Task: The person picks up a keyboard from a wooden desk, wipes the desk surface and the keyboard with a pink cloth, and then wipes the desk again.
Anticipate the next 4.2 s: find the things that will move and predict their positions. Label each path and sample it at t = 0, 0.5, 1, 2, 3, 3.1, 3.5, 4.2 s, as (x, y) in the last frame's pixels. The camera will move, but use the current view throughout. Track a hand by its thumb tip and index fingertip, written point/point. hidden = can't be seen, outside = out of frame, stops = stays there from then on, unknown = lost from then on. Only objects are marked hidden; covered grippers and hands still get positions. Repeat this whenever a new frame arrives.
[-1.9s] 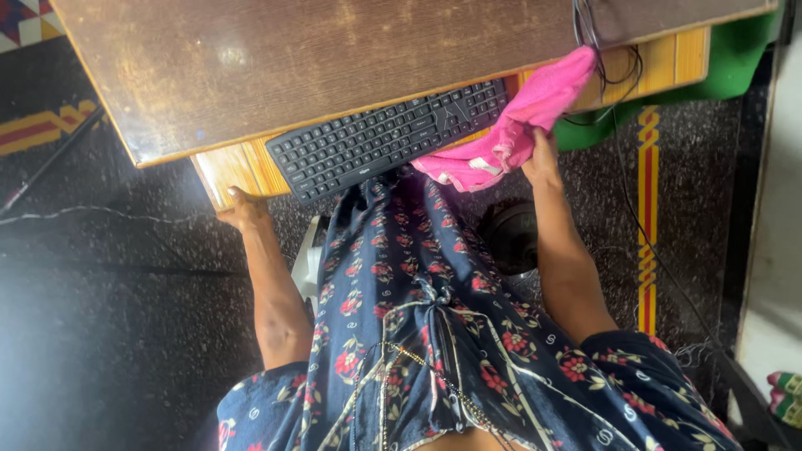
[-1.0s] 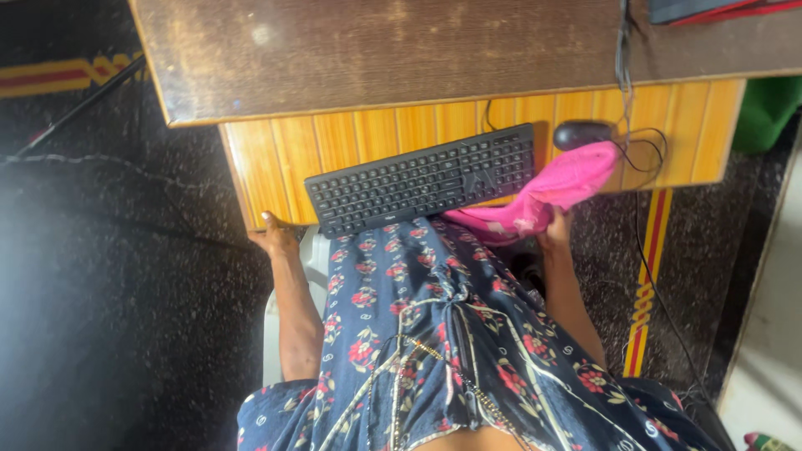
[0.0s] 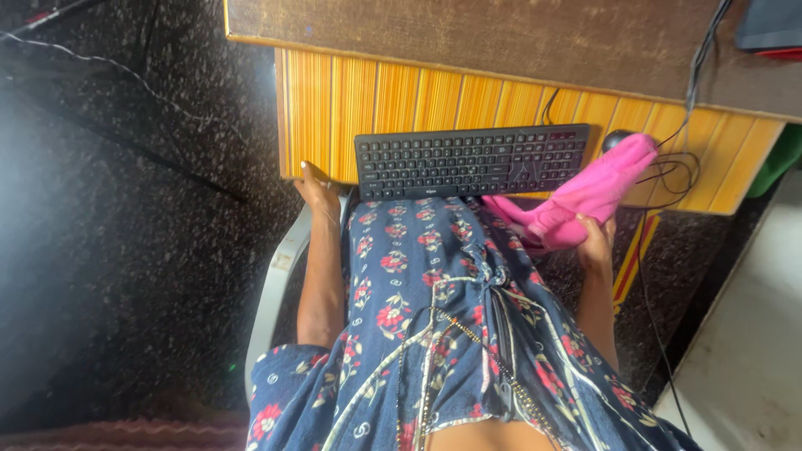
black keyboard: (471, 162) (493, 187) (504, 191) (540, 252) (634, 213) (614, 175) (595, 117) (786, 191)
pink cloth: (583, 198) (619, 217) (618, 258) (635, 205) (607, 130) (567, 245) (583, 193) (582, 254)
left hand: (301, 163)/(299, 164) (387, 205)/(395, 212) (399, 187)/(410, 188) (370, 221)/(394, 223) (367, 202)/(396, 178) (347, 211)/(374, 172) (350, 201)/(356, 152) (514, 240)/(546, 173)
right hand: (580, 216)/(597, 191) (620, 230)/(674, 205) (632, 260)/(678, 238) (610, 244)/(648, 223) (569, 195)/(595, 182) (566, 191)/(592, 178) (571, 187)/(603, 158) (569, 179)/(593, 156)

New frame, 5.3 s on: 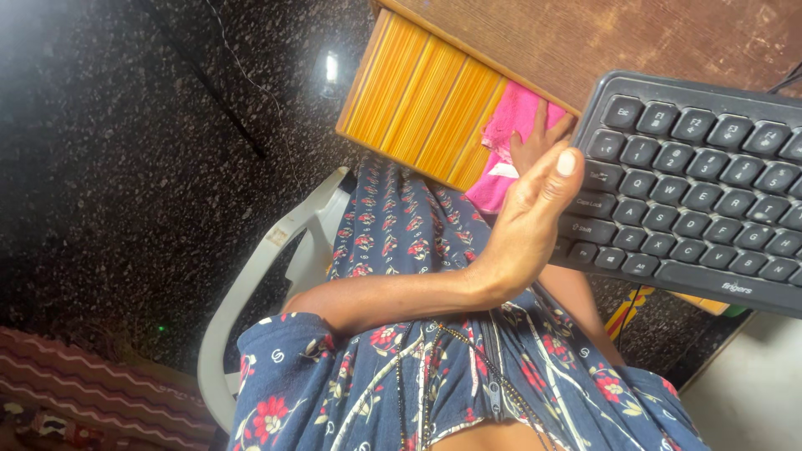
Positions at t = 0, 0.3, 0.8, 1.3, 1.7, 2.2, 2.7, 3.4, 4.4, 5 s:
black keyboard: (714, 198) (694, 180) (657, 160) (655, 168) (657, 168) (664, 172) (680, 184) (709, 216) (611, 204) (630, 196)
pink cloth: (514, 144) (482, 127) (453, 111) (443, 106) (430, 111) (409, 117) (406, 138) (540, 143) (420, 105) (392, 106)
left hand: (569, 159)/(606, 157) (554, 151)/(594, 142) (525, 140)/(562, 149) (528, 147)/(558, 168) (526, 149)/(553, 170) (529, 153)/(562, 157) (538, 160)/(564, 158) (550, 183)/(567, 201) (461, 178)/(493, 184) (446, 148)/(472, 141)
right hand: (521, 129)/(552, 94) (472, 123)/(489, 75) (437, 106)/(436, 58) (435, 116)/(417, 75) (427, 130)/(402, 95) (412, 141)/(380, 114) (410, 164)/(380, 151) (529, 242)/(521, 217) (481, 221)/(478, 210) (446, 225)/(444, 224)

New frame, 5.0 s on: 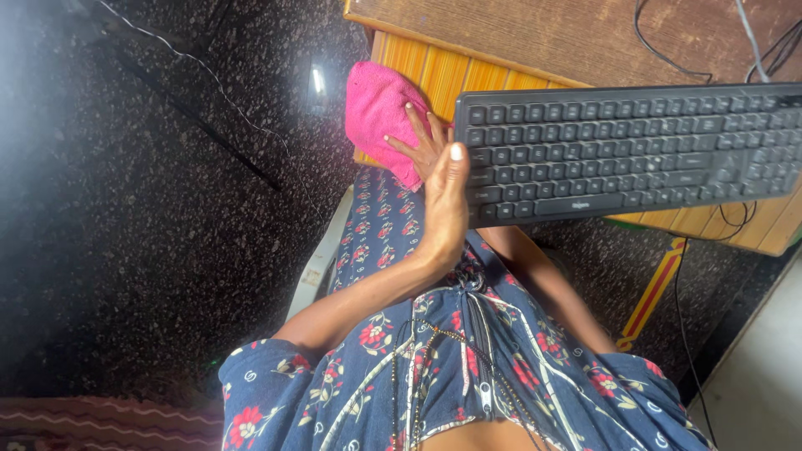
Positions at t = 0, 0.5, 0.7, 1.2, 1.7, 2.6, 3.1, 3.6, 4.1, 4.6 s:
black keyboard: (639, 153) (586, 128) (543, 128) (485, 119) (491, 147) (495, 166) (494, 133) (495, 136) (499, 139) (497, 117)
pink cloth: (391, 123) (416, 87) (452, 91) (586, 165) (615, 172) (598, 214) (568, 213) (583, 226) (596, 238) (625, 242)
left hand: (456, 150)/(477, 138) (406, 165)/(427, 150) (371, 178)/(390, 162) (330, 190)/(344, 169) (335, 186)/(352, 169) (375, 167)/(393, 158) (385, 125)/(400, 116) (387, 120)/(406, 118) (393, 122)/(411, 121) (397, 94)/(417, 96)
right hand: (468, 221)/(465, 220) (450, 214)/(448, 217) (470, 175)/(470, 165) (588, 152)/(603, 116) (604, 158)/(635, 135) (587, 210)/(592, 195) (567, 234)/(565, 203) (574, 256)/(587, 233) (598, 279)/(604, 245) (642, 249)/(624, 216)

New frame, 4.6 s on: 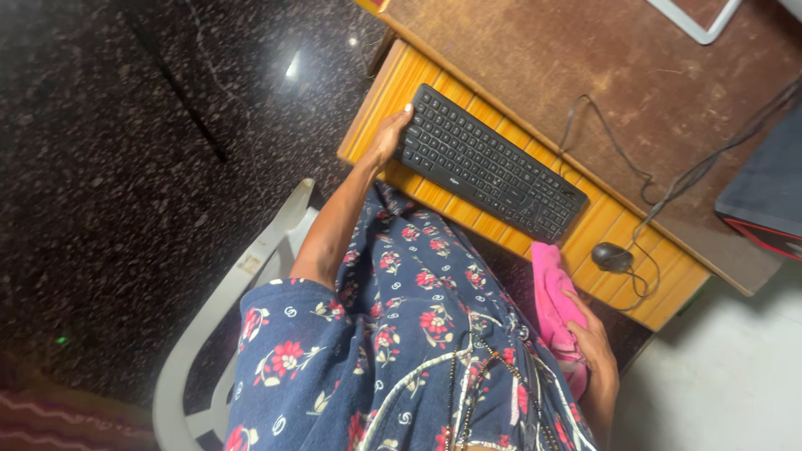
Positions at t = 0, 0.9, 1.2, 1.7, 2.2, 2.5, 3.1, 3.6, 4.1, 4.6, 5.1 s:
black keyboard: (489, 165) (489, 147) (487, 152) (472, 144) stops
pink cloth: (558, 313) (499, 97) (479, 63) (474, 52) outside outside (540, 15) (615, 55) (576, 27) outside outside
left hand: (408, 107)/(423, 117) (415, 99)/(404, 80) (411, 108)/(404, 83) (415, 42)/(411, 17) outside outside outside outside outside outside outside
right hand: (569, 324)/(564, 290) (514, 137)/(512, 85) (486, 71)/(486, 18) (450, 54)/(475, 6) outside outside outside (660, 5)/outside (585, 12)/outside outside outside

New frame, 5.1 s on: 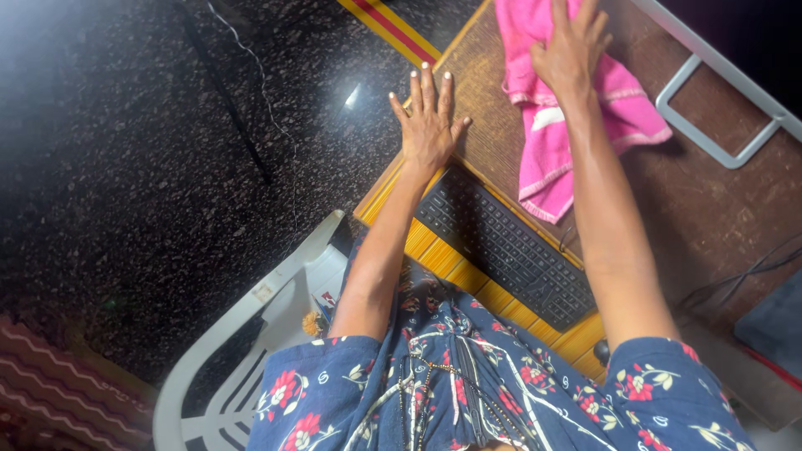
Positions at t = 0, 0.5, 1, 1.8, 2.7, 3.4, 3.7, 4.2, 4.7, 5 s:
black keyboard: (511, 246) (511, 246) (511, 246) (511, 246) (511, 246) (511, 246) (511, 246) (535, 241) (541, 231) (551, 232)
pink cloth: (564, 88) (554, 116) (489, 155) (410, 202) (440, 293) (523, 359) (563, 364) (582, 325) (569, 263) (542, 236)
left hand: (471, 120)/(448, 76) (478, 118)/(459, 74) (373, 173)/(373, 159) (348, 196)/(372, 193) (335, 211)/(358, 211) (378, 222)/(367, 210) (468, 217)/(465, 197) (463, 176)/(447, 169) (457, 180)/(462, 187) (458, 177)/(465, 193)
right hand: (543, 51)/outside (509, 78)/(520, 36) (448, 147)/(450, 90) (404, 209)/(398, 169) (434, 299)/(416, 275) (508, 361)/(526, 340) (561, 366)/(585, 349) (586, 321)/(612, 304) (555, 268)/(579, 244) (519, 250)/(533, 220)

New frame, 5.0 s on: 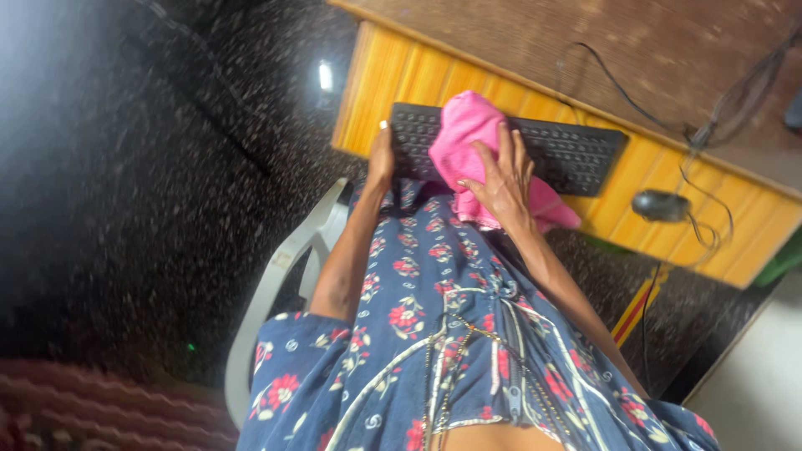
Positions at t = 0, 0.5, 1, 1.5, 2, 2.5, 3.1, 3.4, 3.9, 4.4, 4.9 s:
black keyboard: (504, 150) (489, 151) (493, 159) (456, 169) (456, 169) (457, 156) (471, 153) (473, 154) (476, 154) (471, 154) (467, 152)
pink cloth: (482, 160) (460, 164) (447, 164) (455, 174) (436, 165) (427, 164) (439, 166) (437, 167) (514, 195) (509, 192) (472, 189)
left hand: (382, 122)/(401, 137) (374, 122)/(393, 114) (376, 122)/(407, 119) (322, 158)/(307, 149) (236, 187)/(215, 187) (369, 152)/(367, 141) (377, 146)/(376, 140) (380, 144)/(370, 136) (376, 144)/(368, 134) (380, 146)/(361, 130) (382, 145)/(351, 124)
right hand: (463, 185)/(465, 145) (440, 173)/(426, 128) (428, 172)/(402, 130) (443, 177)/(427, 134) (423, 169)/(402, 127) (411, 179)/(379, 140) (416, 177)/(389, 140) (415, 172)/(393, 133) (505, 190)/(520, 149) (499, 183)/(517, 145) (451, 186)/(447, 146)

